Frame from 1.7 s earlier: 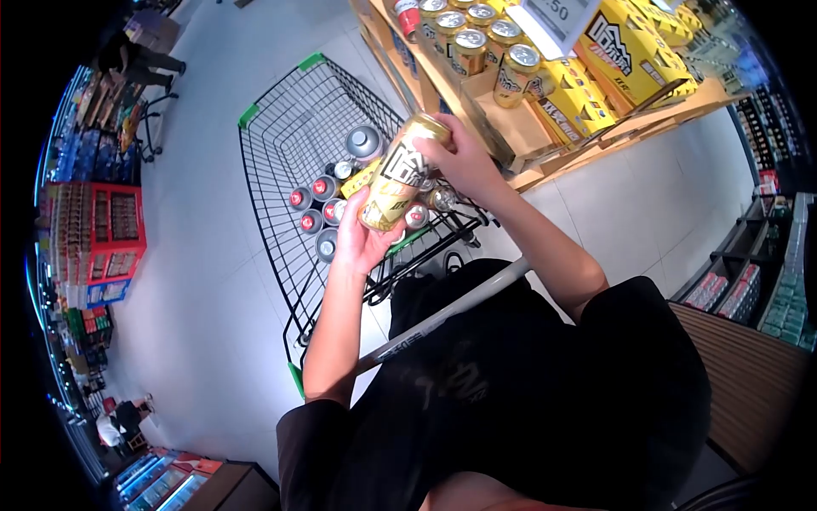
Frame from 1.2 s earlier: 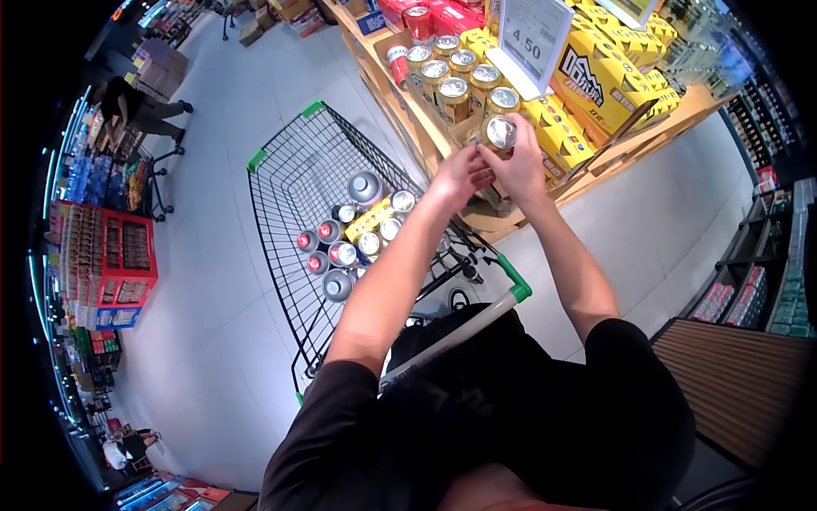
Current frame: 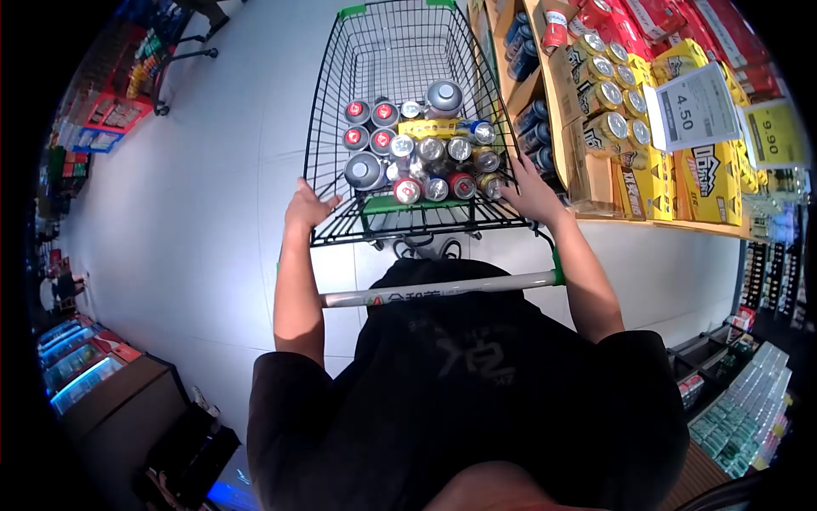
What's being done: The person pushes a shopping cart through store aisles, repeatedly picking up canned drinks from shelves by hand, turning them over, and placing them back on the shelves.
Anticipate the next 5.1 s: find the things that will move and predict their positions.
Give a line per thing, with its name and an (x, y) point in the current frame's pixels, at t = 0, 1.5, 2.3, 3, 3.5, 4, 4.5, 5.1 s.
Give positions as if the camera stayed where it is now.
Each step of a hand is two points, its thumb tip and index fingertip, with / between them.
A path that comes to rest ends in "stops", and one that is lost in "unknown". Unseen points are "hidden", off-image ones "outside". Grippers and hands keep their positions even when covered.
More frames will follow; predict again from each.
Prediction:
wire shopping cart with green corners: (411, 141) (425, 53) (436, 30) (438, 23) stops
red Budweiser can: (406, 190) (406, 190) (422, 79) (412, 7) outside outside outside (594, 40)
left hand: (340, 194)/(299, 181) (361, 57)/(329, 50) (427, 50)/(433, 44) outside outside outside outside (592, 26)/(613, 19)
right hand: (504, 187)/(516, 155) (492, 53)/(509, 42) (497, 23)/(513, 20) outside outside outside outside (578, 19)/(595, 42)

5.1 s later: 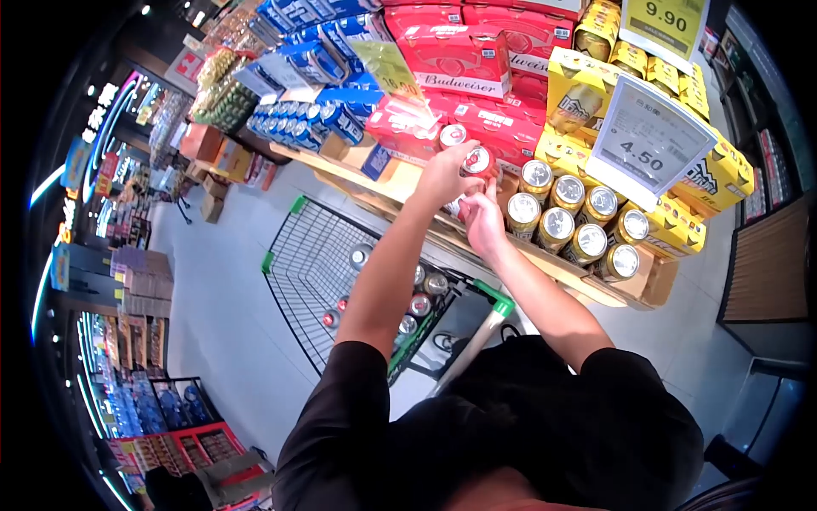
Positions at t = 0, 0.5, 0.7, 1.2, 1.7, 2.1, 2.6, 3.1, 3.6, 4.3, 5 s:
wire shopping cart with green corners: (364, 291) (364, 291) (364, 291) (352, 296) (319, 274) (292, 259) (283, 258) (283, 251) stops
blue and silver beer can: (392, 315) (392, 315) (392, 315) (392, 315) (353, 311) (315, 307) (257, 298) (252, 249) (264, 228) (326, 118) (347, 114)
left hand: (480, 181)/(475, 143) (476, 171)/(484, 141) (362, 240)/(346, 219) (335, 368)/(309, 377) (329, 291)/(315, 270) (314, 282)/(300, 268) (233, 288)/(218, 277) (177, 255)/(185, 245) (188, 231)/(200, 211) (312, 126)/(294, 106) (337, 123)/(333, 100)
right hand: (468, 198)/(489, 178) (467, 194)/(479, 177) (420, 250)/(424, 231) (406, 289)/(396, 254) (360, 278)/(344, 246) (327, 260)/(315, 229) (292, 245)/(283, 212) (232, 260)/(229, 231) (240, 244)/(248, 230) (325, 140)/(331, 124) (336, 138)/(339, 119)

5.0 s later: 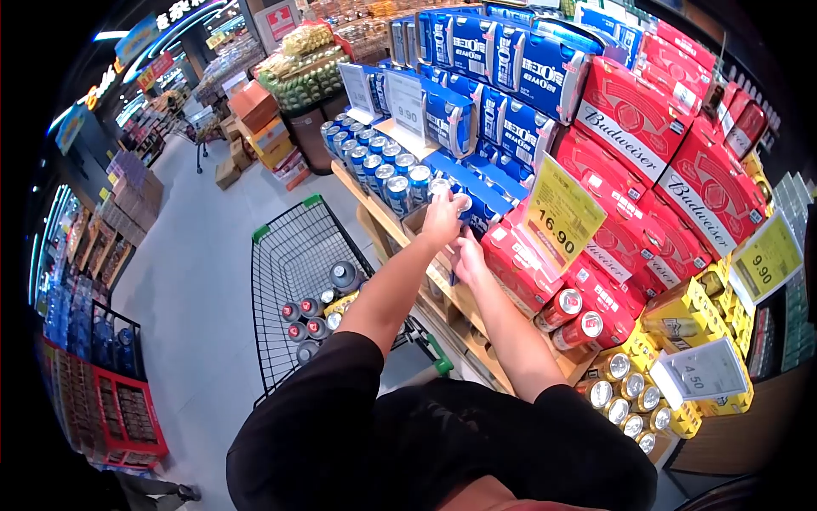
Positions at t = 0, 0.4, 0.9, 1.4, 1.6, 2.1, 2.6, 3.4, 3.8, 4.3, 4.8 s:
wire shopping cart with green corners: (322, 296) (322, 296) (327, 314) (317, 314) (313, 307) (304, 277) (300, 263) (288, 265) (277, 272) (261, 290) (277, 300)
left hand: (458, 224)/(466, 198) (351, 261)/(334, 237) (272, 386)/(260, 378) (272, 367)/(254, 368) (267, 361)/(248, 359) (250, 315)/(235, 313) (245, 287)/(233, 282) (232, 269)/(227, 254) (222, 269)/(221, 254) (216, 263)/(222, 246) (244, 253)/(258, 236)
right hand: (452, 241)/(458, 218) (432, 269)/(439, 254) (380, 328)/(391, 303) (365, 313)/(369, 286) (357, 309)/(360, 283) (330, 277)/(341, 253) (322, 261)/(332, 246) (286, 288)/(299, 278) (257, 310)/(268, 303) (225, 327)/(233, 330) (226, 326)/(231, 335)

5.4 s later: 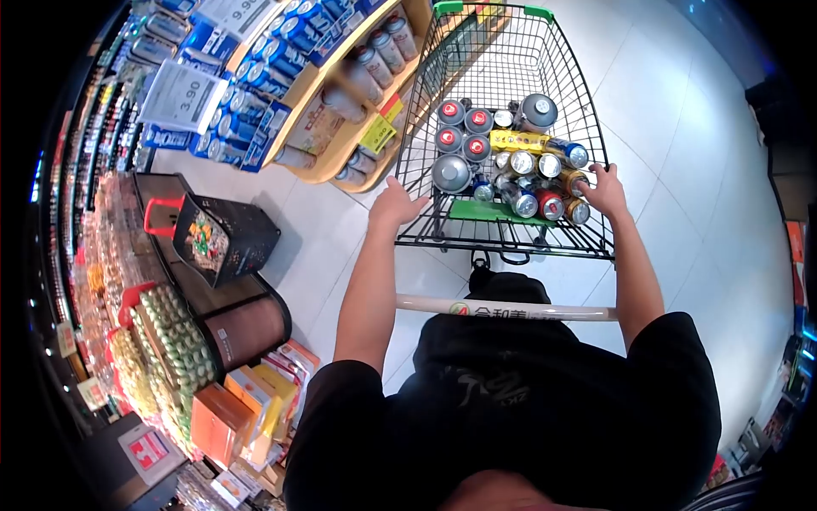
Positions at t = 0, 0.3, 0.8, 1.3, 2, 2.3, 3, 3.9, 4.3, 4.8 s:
wire shopping cart with green corners: (500, 141) (504, 137) (491, 139) (502, 127) (515, 121) (538, 107) stops
large white beer can with red cap: (477, 121) (477, 121) (477, 121) (478, 109) (464, 34) (459, 38) (420, 41) (399, 76) (390, 143) (405, 157)
left hand: (427, 200)/(387, 181) (414, 169)/(378, 151) (451, 95)/(443, 79) (507, 97)/(510, 84) outside unknown
right hand: (581, 185)/(593, 170) (577, 172)/(592, 160) (592, 178)/(608, 171) (604, 165)/(621, 161) (596, 79)/(619, 72) outside outside (300, 38)/(286, 53) (291, 106)/(290, 129) (325, 131)/(331, 141)

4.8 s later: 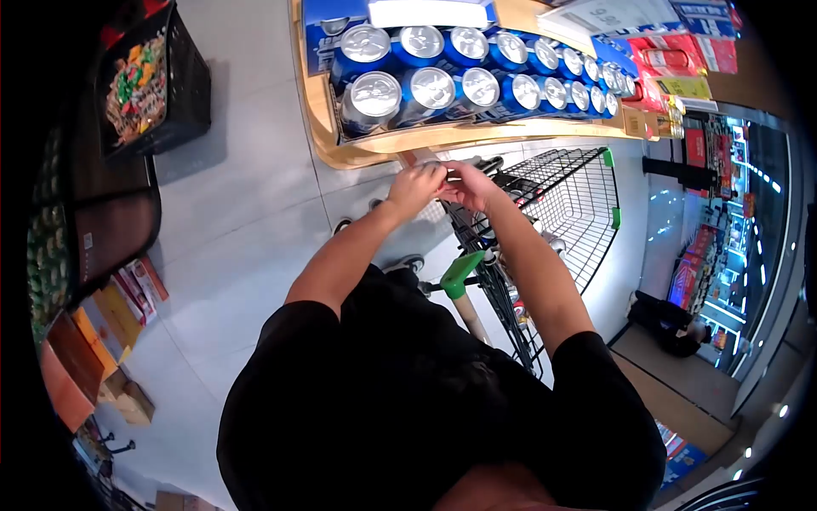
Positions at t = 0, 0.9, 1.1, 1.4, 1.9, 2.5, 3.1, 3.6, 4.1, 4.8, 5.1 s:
wire shopping cart with green corners: (536, 236) (536, 236) (536, 236) (528, 244) (525, 251) (551, 244) (572, 239) (616, 230) stops
blue and silver beer can: (547, 295) (547, 295) (547, 295) (547, 295) (547, 295) (570, 284) (595, 280) (655, 245) (675, 222) (675, 184) (653, 134)
left hand: (445, 186)/(437, 175) (447, 141)/(436, 133) (432, 146)/(418, 134) (500, 189)/(488, 193) (533, 210)/(541, 200) (559, 210)/(567, 199) (574, 201)/(581, 193) (666, 266)/(665, 251) (691, 209)/(689, 233) (687, 163)/(681, 183) (627, 131)/(636, 138)
right hand: (444, 163)/(436, 172) (574, 259)/(579, 243) (583, 319)/(585, 314) (550, 336)/(558, 342) (551, 326)/(564, 337) (575, 297)/(583, 287) (601, 293)/(612, 285) (691, 252)/(684, 238) (704, 226)/(693, 208) (703, 186)/(698, 178) (670, 151)/(680, 138)

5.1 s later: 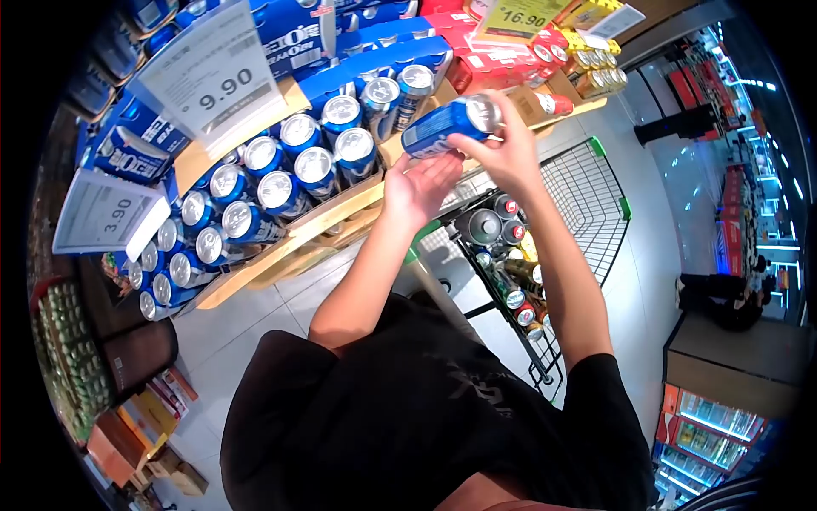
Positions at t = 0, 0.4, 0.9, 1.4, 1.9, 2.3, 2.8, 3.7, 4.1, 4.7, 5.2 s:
wire shopping cart with green corners: (536, 243) (536, 243) (536, 243) (542, 254) (553, 243) (572, 234) (596, 225) (618, 208) stops
blue and silver beer can: (449, 126) (404, 131) stops
red Budweiser can: (523, 313) (523, 313) (523, 313) (523, 313) (523, 313) (523, 313) (548, 281) (607, 257) (603, 197) (572, 141) (567, 79)
left hand: (412, 151)/(445, 147) (398, 161)/(418, 146) (448, 162)/(461, 160) (501, 208)/(503, 177) (514, 205)/(515, 169) (545, 193)/(542, 160) (575, 184)/(573, 156) (646, 249)/(664, 225) (676, 202)/(673, 214) (617, 122)/(639, 145) (580, 77)/(589, 85)
right hand: (456, 140)/(479, 99) (400, 148)/(412, 102) (476, 161)/(523, 129) (556, 344)/(565, 349) (572, 328)/(577, 322) (599, 301)/(611, 297) (583, 276)/(596, 273) (689, 244)/(685, 235) (701, 189)/(685, 169) (658, 123)/(643, 123) (596, 75)/(610, 58)

